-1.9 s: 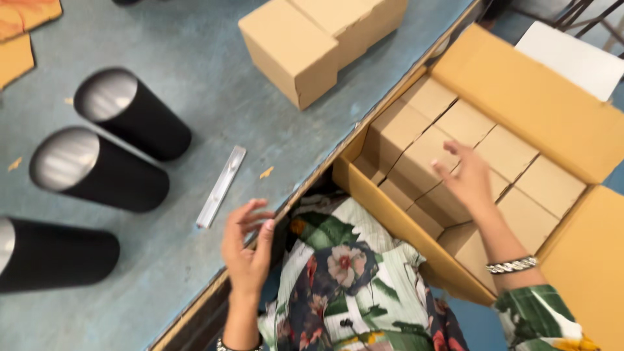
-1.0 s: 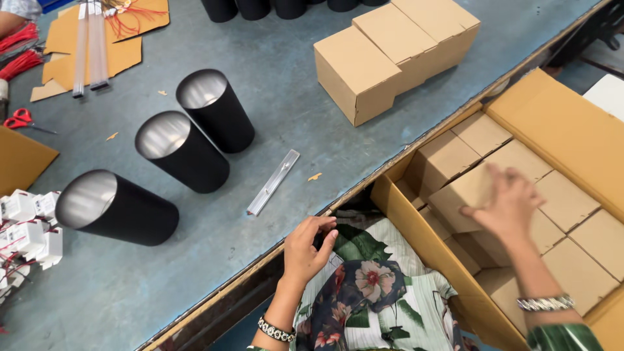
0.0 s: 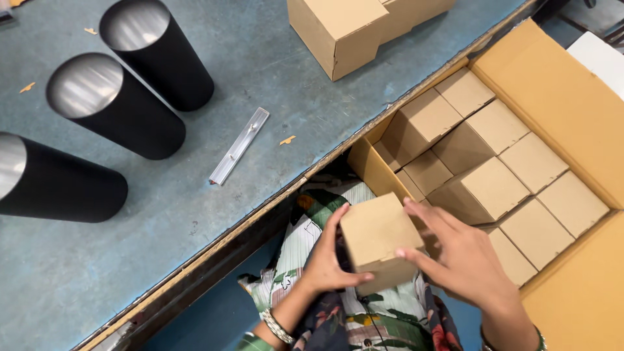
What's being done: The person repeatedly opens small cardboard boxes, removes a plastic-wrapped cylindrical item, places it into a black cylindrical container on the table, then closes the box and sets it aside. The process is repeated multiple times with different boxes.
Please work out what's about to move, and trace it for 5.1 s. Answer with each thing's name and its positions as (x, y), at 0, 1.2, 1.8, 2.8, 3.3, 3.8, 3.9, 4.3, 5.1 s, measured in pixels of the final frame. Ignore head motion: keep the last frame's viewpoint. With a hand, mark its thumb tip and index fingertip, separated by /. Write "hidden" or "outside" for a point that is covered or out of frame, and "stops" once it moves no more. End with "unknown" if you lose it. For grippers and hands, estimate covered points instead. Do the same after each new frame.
small cardboard box: (381, 241) (373, 253) (353, 280) (369, 253) (371, 255) (384, 265) (374, 261) (375, 248) (371, 253)
black metal cylinder: hidden hidden hidden hidden (353, 262) (366, 284) (361, 273) (364, 257) (364, 266)
clear plastic bag: hidden hidden hidden hidden (354, 256) (368, 280) (362, 268) (363, 253) (365, 259)
left hand: (374, 284)/(348, 207) (369, 290)/(367, 255) (350, 309)/(330, 290) (348, 270)/(348, 240) (332, 231)/(331, 237) (362, 265)/(346, 239) (341, 240)/(336, 233) (330, 222)/(339, 217) (361, 282)/(357, 275)
right hand: (396, 257)/(406, 203) (400, 287)/(344, 225) (365, 325)/(312, 266) (415, 213)/(396, 204) (361, 328)/(358, 293) (374, 312)/(386, 285) (392, 338)/(407, 311) (393, 301)/(406, 294) (356, 328)/(356, 316)

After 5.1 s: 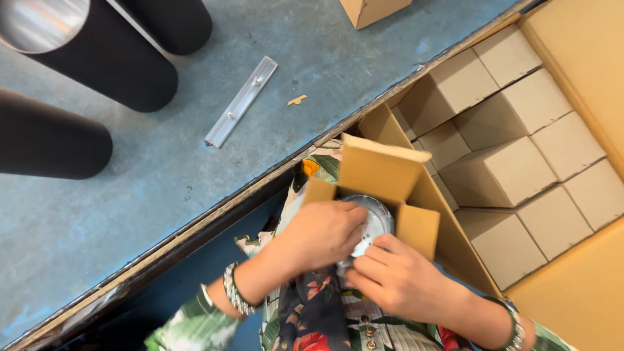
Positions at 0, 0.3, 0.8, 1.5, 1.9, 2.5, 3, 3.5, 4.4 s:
small cardboard box: (372, 214) (375, 223) (372, 215) (353, 215) (354, 202) (362, 213) (367, 224) (377, 225) (358, 240)
black metal cylinder: (366, 226) (369, 235) (358, 225) (348, 243) (308, 241) (58, 135) (63, 143) stops
clear plastic bag: (367, 219) (371, 228) (362, 210) (339, 229) (342, 233) (348, 240) (352, 250) (375, 238) (357, 253)
left hand: (359, 242)/(356, 234) (351, 259)/(352, 255) (361, 257)/(368, 240) (342, 289)/(343, 278) (272, 299)/(280, 286) (58, 144)/(42, 140) (224, 233)/(180, 184) (362, 263)/(364, 239) (319, 227)/(336, 207)
right hand: (351, 284)/(352, 272) (364, 304)/(363, 295) (369, 294)/(367, 283) (364, 311)/(345, 201) (352, 290)/(350, 186) (356, 268)/(344, 207) (369, 257)/(377, 254) (433, 216)/(424, 192) (372, 223)/(372, 184)

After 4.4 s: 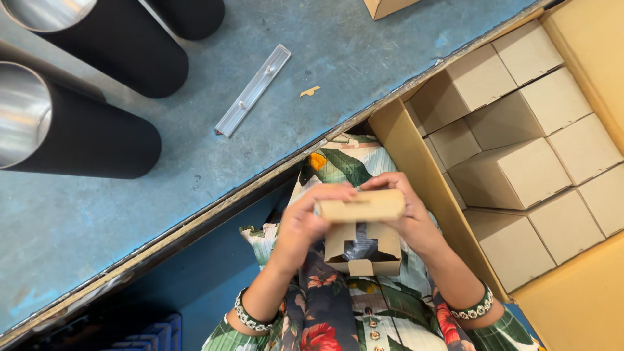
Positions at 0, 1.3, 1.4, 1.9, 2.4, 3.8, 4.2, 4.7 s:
small cardboard box: (363, 234) (356, 212) (356, 212) (373, 216) (390, 214) hidden outside outside
left hand: (325, 219)/(342, 200) (346, 210)/(349, 194) (345, 215)/(352, 202) (356, 211)/(374, 207) (388, 200)/(397, 197) (339, 153)/(330, 129) (335, 154)/(327, 130) (331, 141)/(322, 117)
right hand: (377, 217)/(378, 178) (355, 234)/(360, 226) (353, 236)/(361, 225) (369, 250)/(372, 238) (390, 233)/(400, 229) unknown

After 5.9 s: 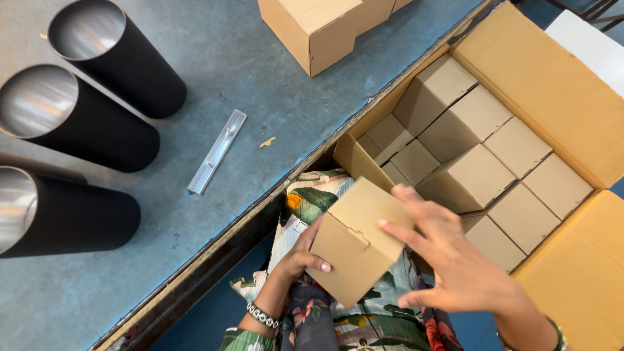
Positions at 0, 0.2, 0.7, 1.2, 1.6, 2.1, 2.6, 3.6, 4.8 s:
small cardboard box: (358, 239) (370, 271) (345, 263) (345, 262) (345, 262) (344, 262) (352, 247) (365, 236) (368, 250)
left hand: (329, 269)/(342, 212) (335, 280)/(357, 228) (333, 260)/(329, 229) (338, 277)/(322, 247) (336, 276)/(317, 255) (332, 276)/(318, 252) (322, 268)/(311, 258) (337, 275)/(336, 258) (315, 221)/(331, 212)
right hand: (401, 306)/(388, 223) (401, 307)/(357, 221) (351, 307)/(319, 236) (353, 303)/(328, 222) (357, 312)/(322, 255) (354, 307)/(322, 255) (409, 228)/(378, 203) (364, 291)/(345, 247) (395, 314)/(392, 299)

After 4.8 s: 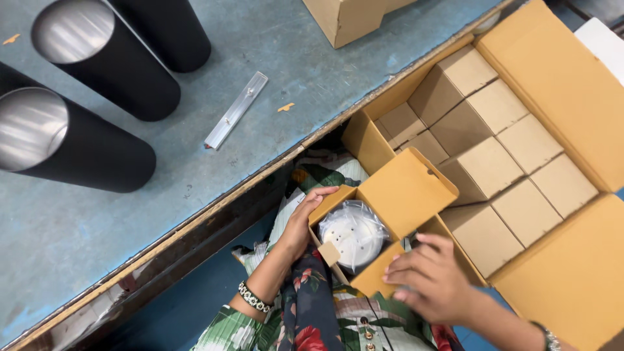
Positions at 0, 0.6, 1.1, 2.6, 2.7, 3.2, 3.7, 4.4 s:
black metal cylinder: (351, 237) (348, 245) (353, 234) (165, 110) (111, 75) (126, 61) (117, 57) (117, 57)
clear plastic bag: (352, 232) (352, 244) (358, 231) (330, 231) (331, 229) (342, 228) (337, 245) (364, 246)
left hand: (320, 198)/(337, 191) (346, 243)/(354, 244) (336, 260)/(357, 226) (180, 178)/(150, 164) (155, 125)/(123, 118) (140, 77)/(122, 73) (341, 216)/(323, 164) (367, 287)/(353, 230)
right hand: (391, 291)/(390, 277) (353, 292)/(357, 273) (356, 276)/(362, 264) (371, 239)/(348, 229) (369, 238)/(346, 229) (370, 239)/(348, 229) (364, 260)/(365, 255) (502, 179)/(486, 166)

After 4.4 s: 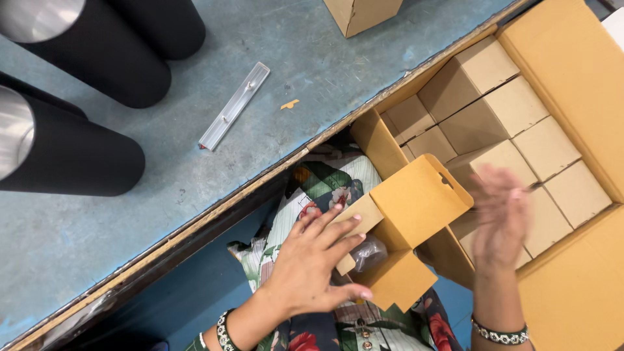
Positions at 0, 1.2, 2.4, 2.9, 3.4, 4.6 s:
small cardboard box: (385, 239) (357, 252) (358, 239) (357, 245) (362, 233) outside
left hand: (371, 299)/(357, 236) (353, 268)/(344, 250) (340, 275)/(324, 253) (349, 250)/(326, 234) (343, 238)/(314, 214) (258, 235)/(266, 230)
right hand: (517, 187)/(499, 170) (366, 282)/(334, 230) (342, 307)/(316, 218) (346, 303)/(323, 214) (337, 305)/(322, 216) outside

